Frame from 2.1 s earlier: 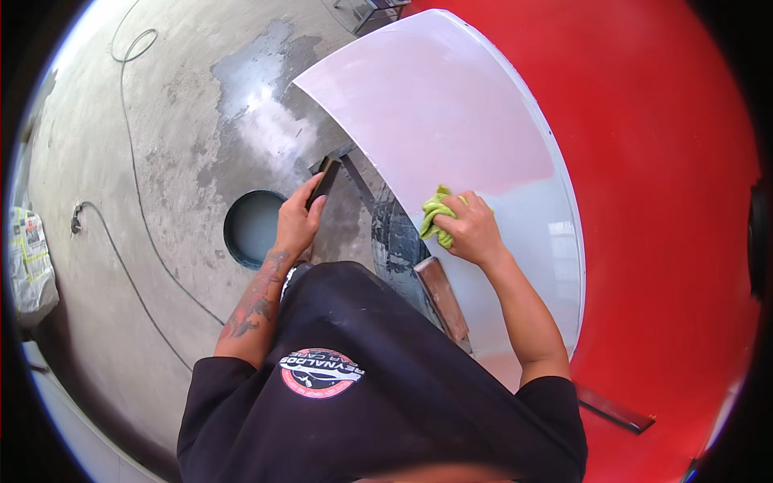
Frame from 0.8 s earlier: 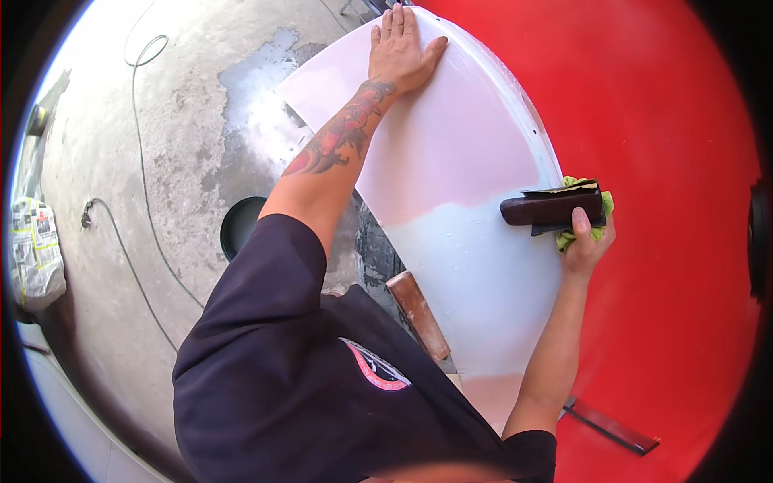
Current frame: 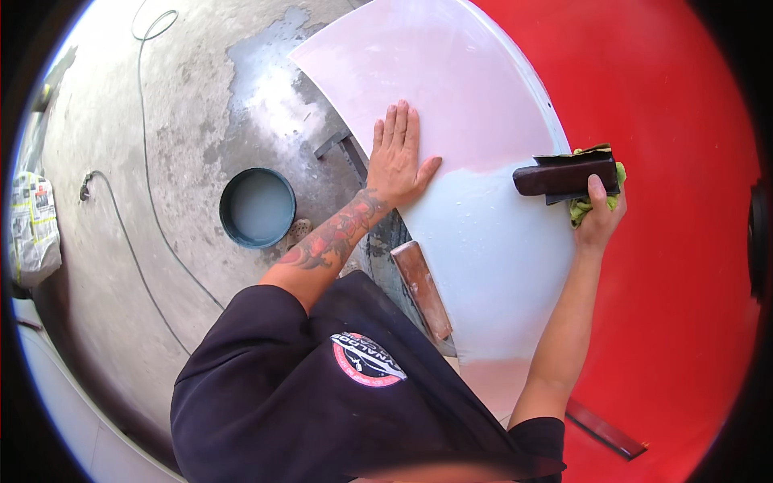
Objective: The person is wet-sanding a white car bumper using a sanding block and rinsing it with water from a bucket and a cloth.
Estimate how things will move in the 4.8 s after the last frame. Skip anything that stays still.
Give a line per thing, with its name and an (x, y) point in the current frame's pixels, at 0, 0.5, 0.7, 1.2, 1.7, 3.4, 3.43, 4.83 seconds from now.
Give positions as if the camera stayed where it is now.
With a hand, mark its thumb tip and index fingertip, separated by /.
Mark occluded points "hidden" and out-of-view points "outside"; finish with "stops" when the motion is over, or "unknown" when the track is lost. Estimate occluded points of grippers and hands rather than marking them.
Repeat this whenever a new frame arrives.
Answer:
left hand: (436, 158)/(409, 109) (430, 66)/(395, 26) (423, 81)/(391, 40) (415, 197)/(399, 149) (425, 5)/outside (496, 147)/(466, 93) (494, 119)/(458, 69) (530, 176)/(517, 119)
right hand: (593, 175)/(597, 160) (593, 178)/(597, 162) (592, 176)/(599, 161) (592, 176)/(600, 164) (586, 176)/(596, 164) (590, 174)/(598, 165) (590, 174)/(598, 165) (605, 190)/(601, 168)

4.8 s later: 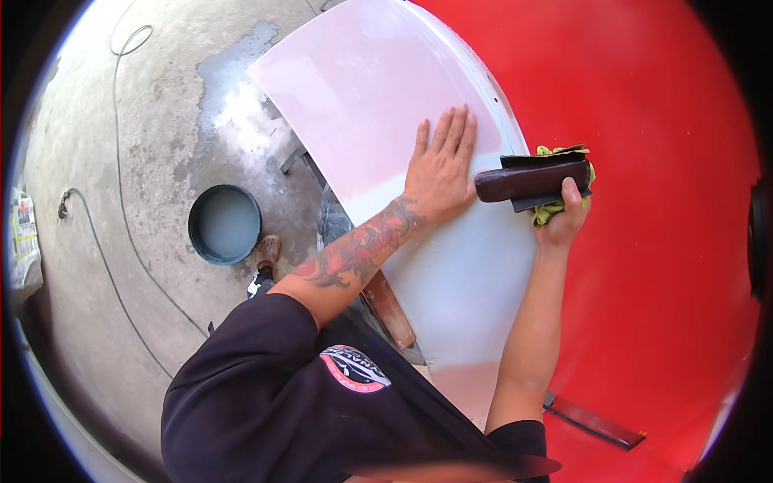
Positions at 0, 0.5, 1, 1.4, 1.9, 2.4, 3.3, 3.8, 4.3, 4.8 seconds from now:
left hand: (488, 173)/(470, 115) outside (466, 62)/(421, 18) (495, 136)/(466, 77) (441, 139)/(411, 89) (339, 65)/(300, 50) (386, 178)/(346, 139) (316, 49)/(276, 48) (328, 73)/(286, 65) (360, 128)/(316, 102)

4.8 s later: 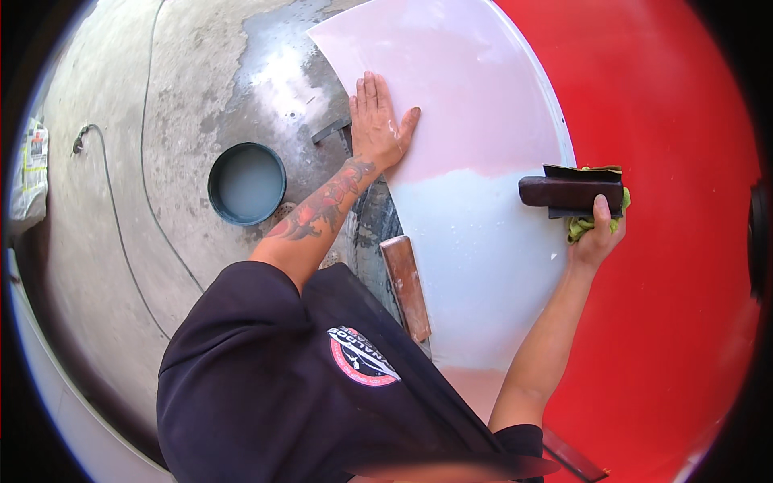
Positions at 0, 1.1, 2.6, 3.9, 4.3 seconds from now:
green cloth: (593, 222) (582, 227) (536, 179) (580, 203) (578, 199)
dark sanding block wrapped in sandpaper: (571, 192) (576, 196) (475, 102) (488, 103) (478, 87)
left hand: (415, 111)/(374, 75) (516, 166)/(507, 106) (459, 119)/(478, 93) (477, 117)/(494, 95) (467, 105)/(482, 80)
right hand: (600, 196)/(607, 179) (608, 206)/(609, 187) (511, 186)/(536, 176) (566, 198)/(581, 192) (564, 199)/(578, 188)

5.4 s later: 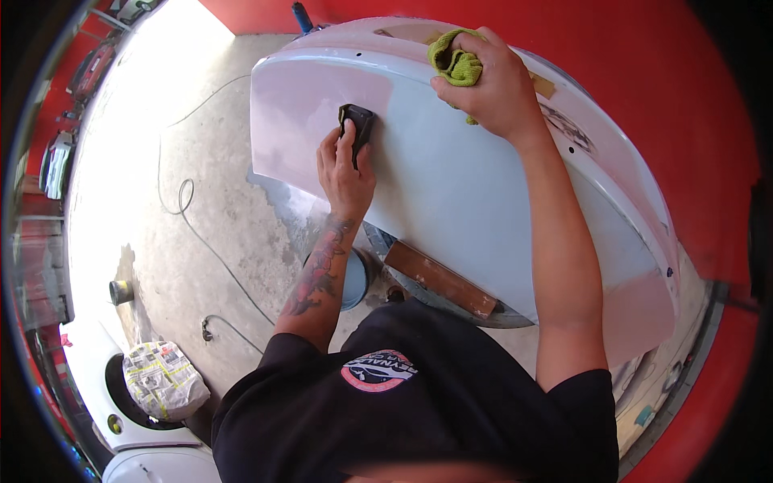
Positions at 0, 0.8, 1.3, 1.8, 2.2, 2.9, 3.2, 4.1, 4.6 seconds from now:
green cloth: (455, 60) (470, 62) (471, 61) (470, 57) (471, 59) (477, 61) (478, 58) (474, 62) (472, 62)
dark sanding block wrapped in sandpaper: (354, 130) (355, 106) (377, 139) (384, 82) (377, 69) (372, 149) (339, 59) (322, 75) (363, 115)
left hand: (355, 131)/(339, 108) (353, 127)/(348, 99) (381, 150)/(379, 121) (393, 113)/(384, 80) (389, 101)/(379, 66) (371, 151)/(371, 127) (346, 90)/(345, 62) (337, 100)/(323, 74) (361, 129)/(345, 101)
right hand: (436, 81)/(447, 48) (448, 79)/(459, 53) (448, 77)/(460, 51) (447, 73)/(459, 48) (448, 74)/(460, 50) (455, 76)/(467, 52) (455, 73)/(469, 51) (452, 75)/(465, 53) (450, 77)/(461, 52)

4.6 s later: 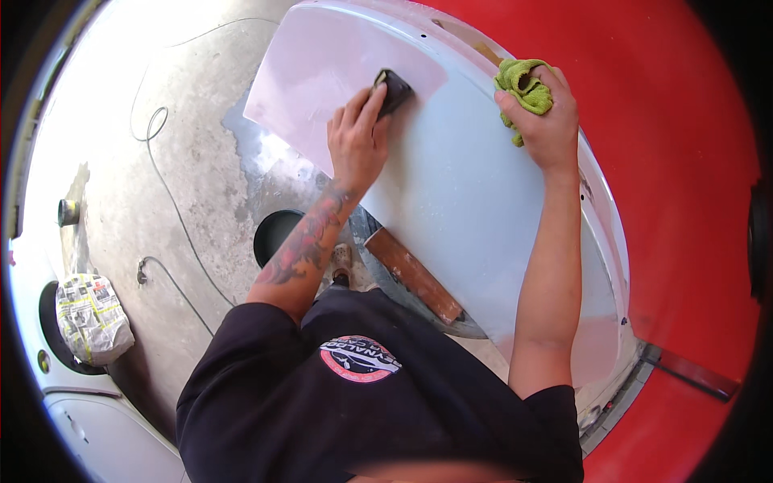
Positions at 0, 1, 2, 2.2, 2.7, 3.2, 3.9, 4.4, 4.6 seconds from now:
green cloth: (523, 88) (522, 88) (523, 88) (522, 87) (362, 178) (327, 243) (346, 330) (362, 324) (358, 323)
dark sanding block wrapped in sandpaper: (388, 94) (385, 87) (376, 37) (342, 47) (306, 125) (303, 163) (344, 263) (314, 300) (293, 326)
left hand: (379, 106)/(377, 74) (373, 106)/(381, 76) (370, 59)/(374, 31) (327, 35)/(337, 16) (274, 110)/(305, 83) (277, 149)/(278, 149) (331, 274)/(340, 236) (307, 302)/(310, 251) (285, 326)/(302, 277)
right hand: (499, 93)/(514, 75) (498, 92)/(515, 76) (496, 93)/(516, 77) (487, 93)/(520, 75) (372, 154)/(373, 155) (327, 210)/(330, 212) (366, 305)/(345, 288) (385, 299)/(362, 296) (375, 305)/(359, 295)

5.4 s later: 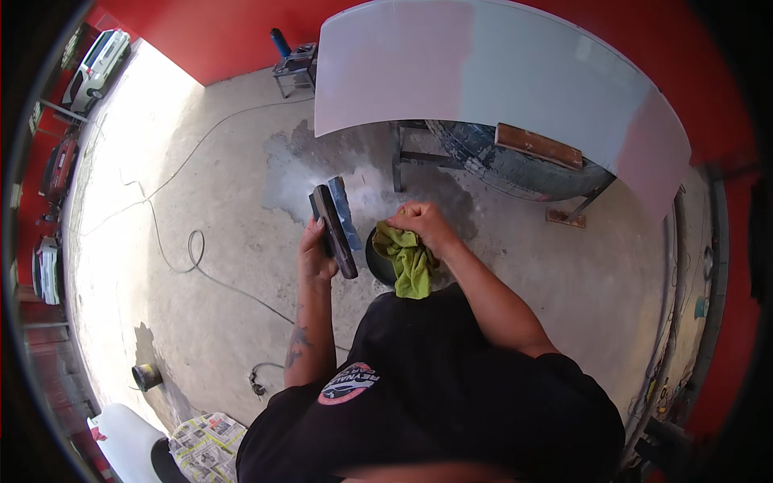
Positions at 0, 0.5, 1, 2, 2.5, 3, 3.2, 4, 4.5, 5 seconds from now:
green cloth: (406, 257) (366, 241) (385, 253) (394, 266) (393, 265) (392, 3) outside (353, 60) (352, 71) (355, 83)
dark sanding block wrapped in sandpaper: (335, 227) (326, 215) (363, 201) (419, 263) (418, 271) (433, 59) (447, 79) (448, 67) (431, 41) (368, 13)
left hand: (321, 222)/(331, 199) (325, 209)/(315, 182) (358, 215)/(331, 179) (392, 263)/(392, 266) (399, 261)/(395, 258) (400, 5)/outside outside (351, 77)/(327, 65) (352, 90)/(331, 78) (357, 106)/(331, 94)
right hand: (388, 224)/(401, 235) (337, 217)/(342, 196) (351, 212)/(366, 210) (415, 251)/(416, 255) (417, 261)/(419, 264) (445, 84)/(428, 62) (452, 80)/(435, 67) (460, 64)/(441, 57) (452, 42)/(429, 39) (395, 20)/(374, 19)

